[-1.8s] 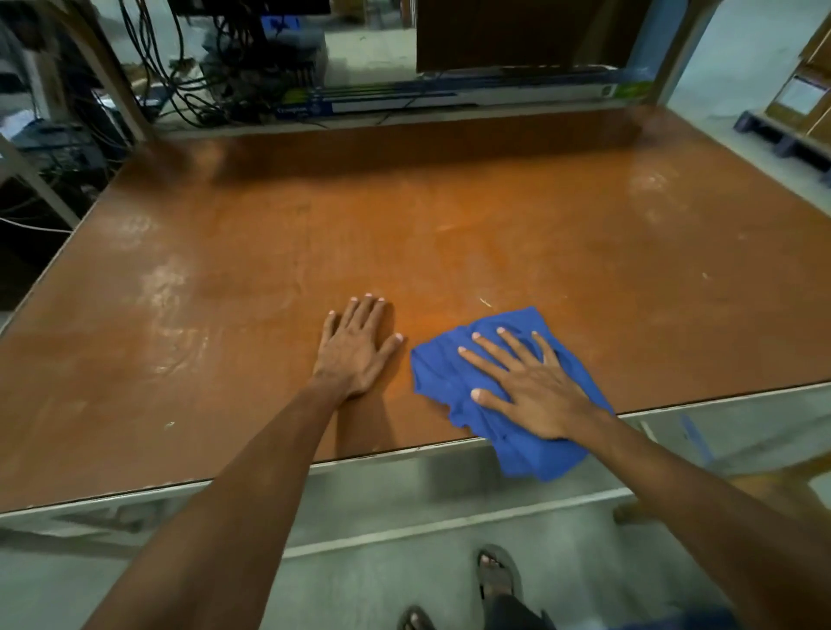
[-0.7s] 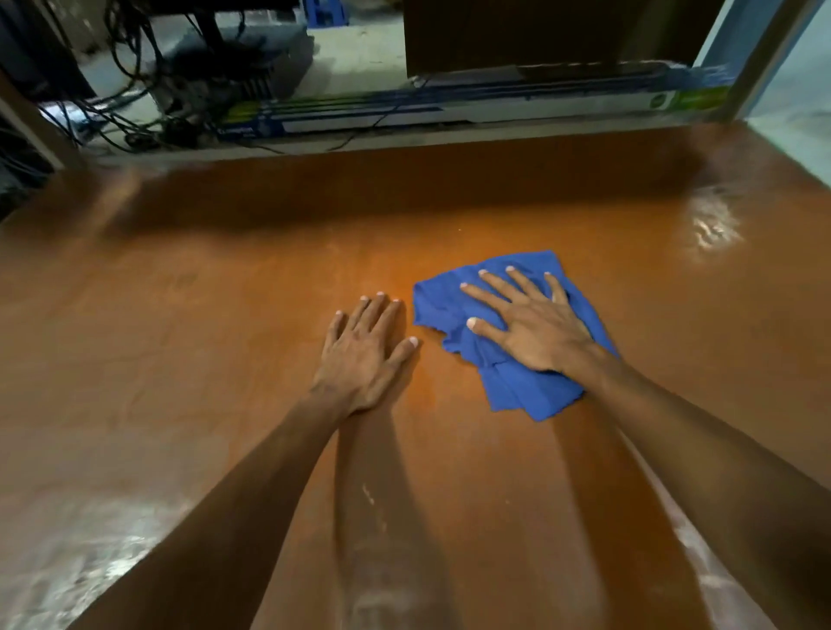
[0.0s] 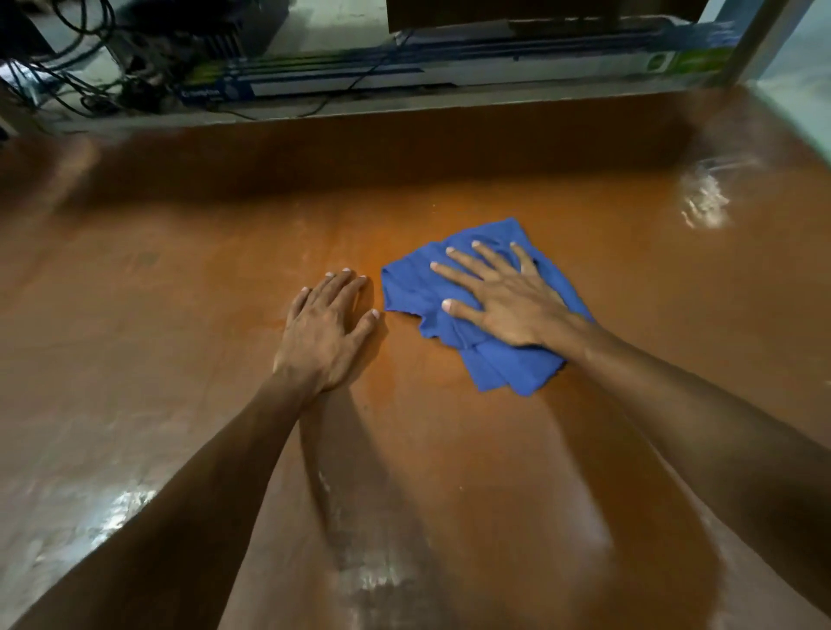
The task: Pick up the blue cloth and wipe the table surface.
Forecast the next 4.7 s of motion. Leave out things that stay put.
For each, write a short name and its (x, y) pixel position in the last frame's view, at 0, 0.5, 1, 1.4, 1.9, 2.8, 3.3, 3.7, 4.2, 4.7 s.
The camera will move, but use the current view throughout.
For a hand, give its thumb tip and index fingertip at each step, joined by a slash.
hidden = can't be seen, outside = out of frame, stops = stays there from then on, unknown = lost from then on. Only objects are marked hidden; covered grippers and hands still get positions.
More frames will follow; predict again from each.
blue cloth: (491, 304) (590, 418) outside outside (807, 451) (785, 226) (758, 181) outside outside outside
left hand: (373, 312)/(361, 278) (399, 451)/(382, 392) (374, 542)/(364, 465) (429, 543)/(406, 452) (598, 368)/(570, 317) (695, 245)/(662, 210) (698, 244)/(669, 207) (709, 253)/(669, 219) (805, 408)/(755, 344) outside/(810, 458)
right hand: (450, 299)/(443, 259) (536, 395)/(545, 337) outside/(569, 561) outside (736, 431)/(717, 363) (748, 216)/(732, 181) (730, 165)/(728, 140) (806, 274)/(793, 228) outside outside

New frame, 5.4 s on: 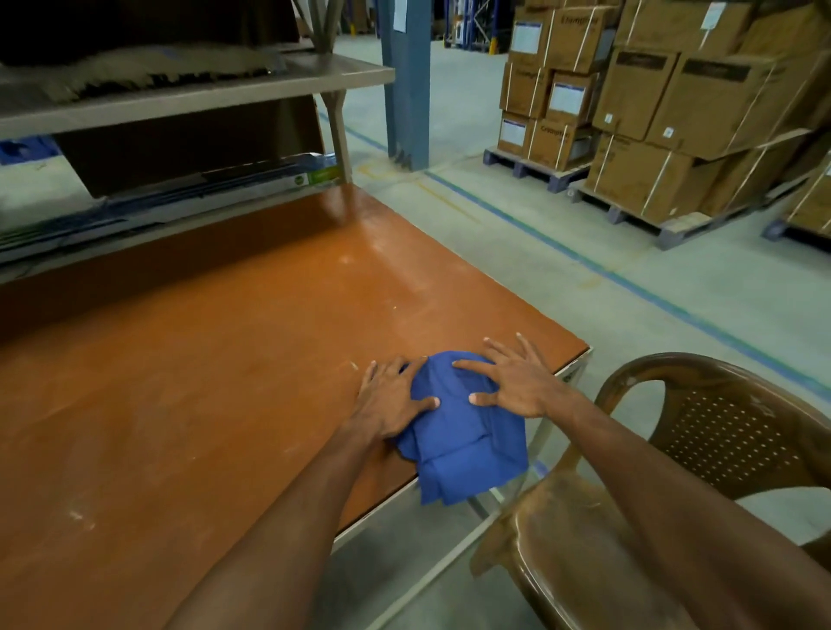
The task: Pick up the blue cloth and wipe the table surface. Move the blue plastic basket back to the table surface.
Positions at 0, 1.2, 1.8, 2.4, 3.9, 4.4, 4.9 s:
blue cloth: (461, 426) (645, 552) (597, 556) stops
left hand: (436, 396)/(422, 354) (625, 536)/(638, 497) (587, 555)/(593, 525) outside outside outside outside
right hand: (468, 396)/(456, 359) (679, 560)/(664, 532) (608, 563)/(615, 541) outside outside unknown

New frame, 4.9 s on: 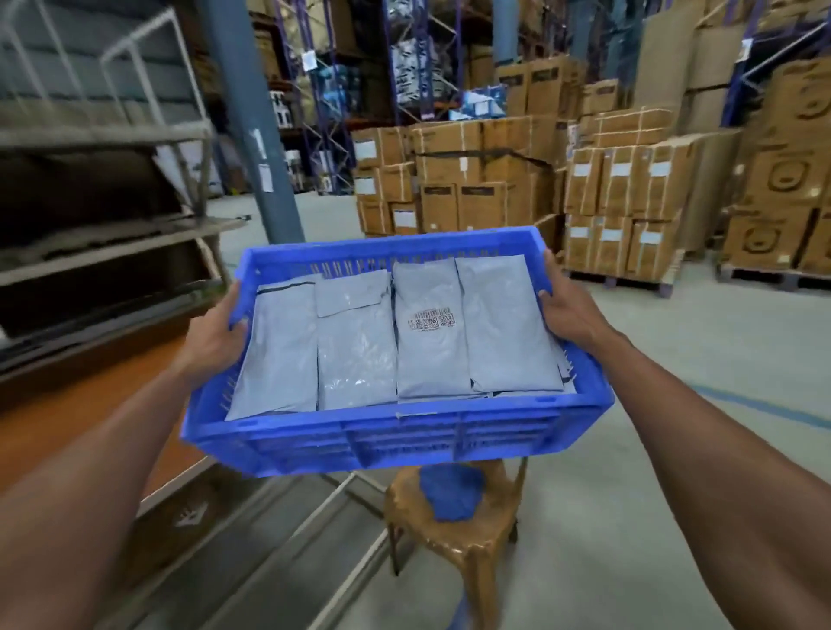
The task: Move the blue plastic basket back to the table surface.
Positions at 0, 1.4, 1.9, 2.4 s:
blue plastic basket of packages: (396, 351) outside outside outside
right hand: (537, 297)/(550, 249) outside outside outside

